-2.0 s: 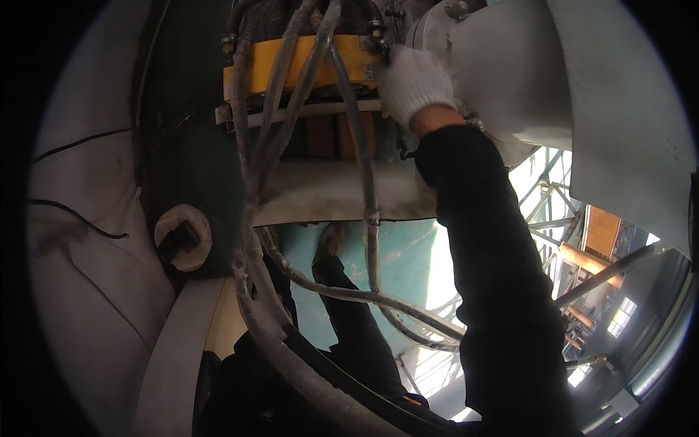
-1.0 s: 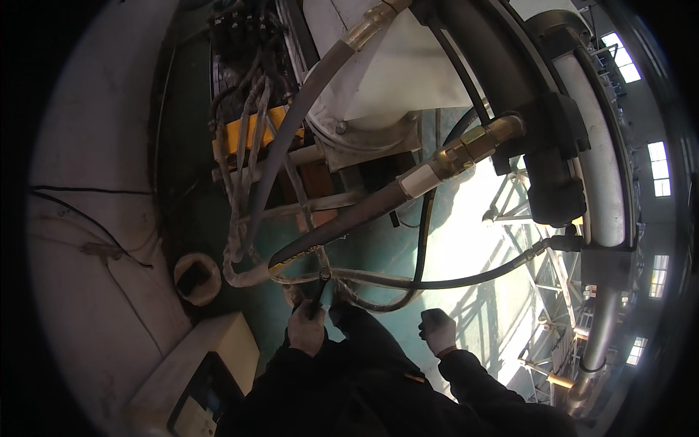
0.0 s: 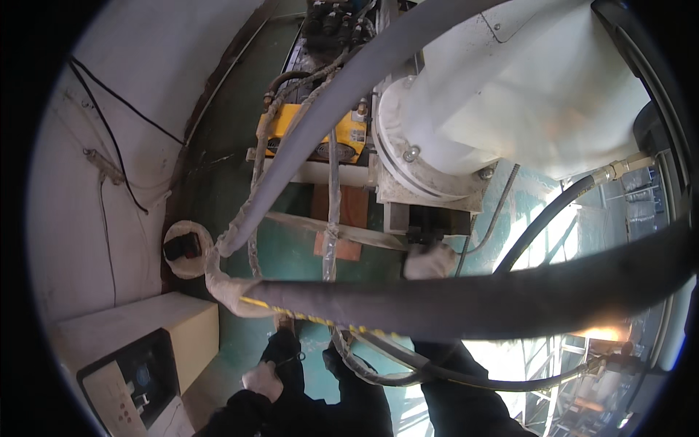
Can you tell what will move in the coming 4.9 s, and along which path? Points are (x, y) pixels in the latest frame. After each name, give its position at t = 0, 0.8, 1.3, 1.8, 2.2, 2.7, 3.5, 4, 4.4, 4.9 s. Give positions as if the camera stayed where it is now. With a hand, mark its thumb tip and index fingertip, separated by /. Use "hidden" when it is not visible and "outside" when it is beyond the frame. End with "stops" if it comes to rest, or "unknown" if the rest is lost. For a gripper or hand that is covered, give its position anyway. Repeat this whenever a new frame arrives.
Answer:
black ring wrench: (284, 364) (287, 369) (301, 372) (406, 429) (426, 408) (440, 412) hidden hidden hidden hidden
black handwheel with crank handle: (427, 238) (425, 256) (427, 257) (427, 257) (427, 257) (427, 257) (427, 257) (427, 257) hidden hidden
left hand: (273, 375)/(271, 374) (276, 383)/(274, 380) (282, 371)/(283, 364) outside/(404, 427) (412, 420)/(409, 408) (433, 427)/(426, 418) unknown
right hand: (426, 245)/(433, 240) (426, 266)/(441, 257) (422, 435)/(419, 434) outside (510, 431)/(507, 424) (540, 422)/(537, 417) (565, 336)/(560, 332) (563, 282)/(560, 282) (583, 226)/(578, 229) (641, 205)/(639, 204)

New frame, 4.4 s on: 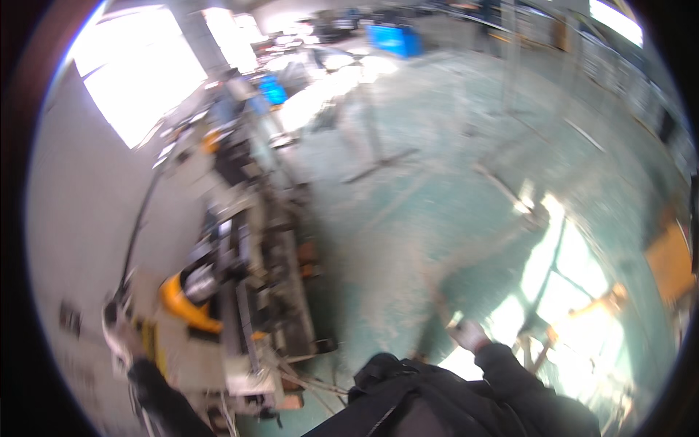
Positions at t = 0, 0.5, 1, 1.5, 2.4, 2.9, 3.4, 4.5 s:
tape measure: hidden hidden (687, 210) (687, 210) (687, 210) (687, 210) (687, 210) (666, 170)
left hand: (116, 305)/(112, 299) (464, 213)/(464, 215) (575, 208)/(575, 209) (578, 207)/(576, 207) (627, 182)/(625, 182) (639, 180)/(637, 181) (647, 171)/(645, 172) (666, 172)/(658, 172)
right hand: (453, 333)/(457, 333) (570, 198)/(569, 197) (653, 250)/(652, 254) (657, 204)/(656, 207) (674, 229)/(677, 233) (682, 208)/(683, 210) (681, 167)/(682, 168) (666, 178)/(662, 173)

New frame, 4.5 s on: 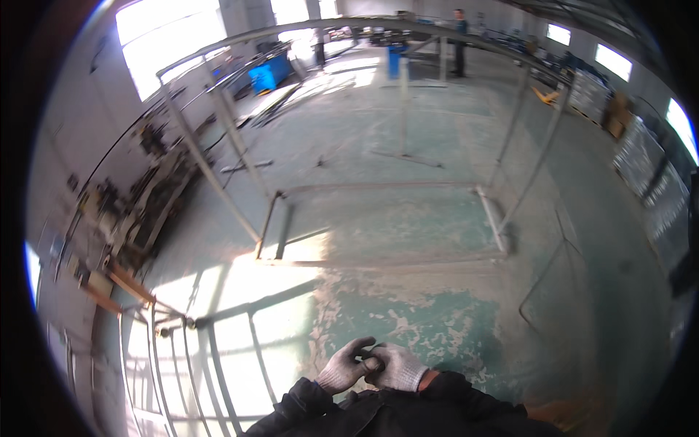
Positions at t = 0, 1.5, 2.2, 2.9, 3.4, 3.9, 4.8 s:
tape measure: (370, 361) (155, 212) (139, 189) (132, 149) (137, 141) (137, 142) (129, 147)
left hand: (379, 363)/(371, 341) (157, 213)/(161, 218) (138, 200)/(140, 204) (113, 189)/(113, 189) (117, 174)/(117, 173) stops
right hand: (367, 374)/(366, 354) (158, 221)/(160, 222) (140, 188)/(142, 189) (159, 130)/(159, 130) (159, 127)/(160, 127) (158, 127)/(159, 127) (165, 127)/(168, 126)

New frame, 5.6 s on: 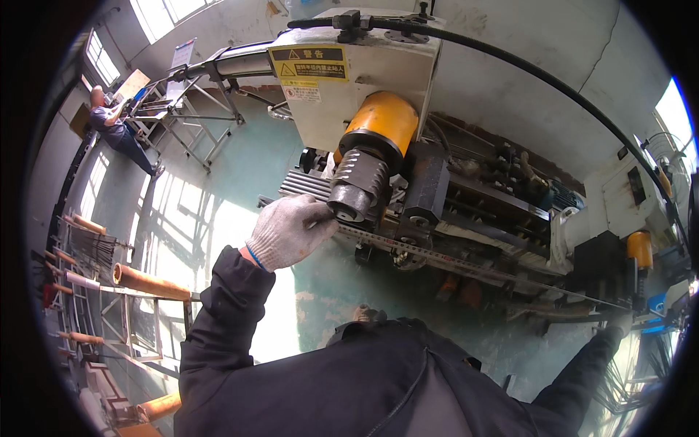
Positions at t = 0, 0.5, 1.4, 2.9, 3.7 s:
left hand: (332, 228)/(324, 221) (317, 215)/(317, 208) (320, 228)/(317, 222) (213, 320)/(212, 317) (213, 258)/(210, 256)
right hand: (619, 314)/(631, 304) (618, 310)/(623, 304) (616, 320)/(623, 312) (294, 185)/(310, 171) (314, 160)/(323, 157)

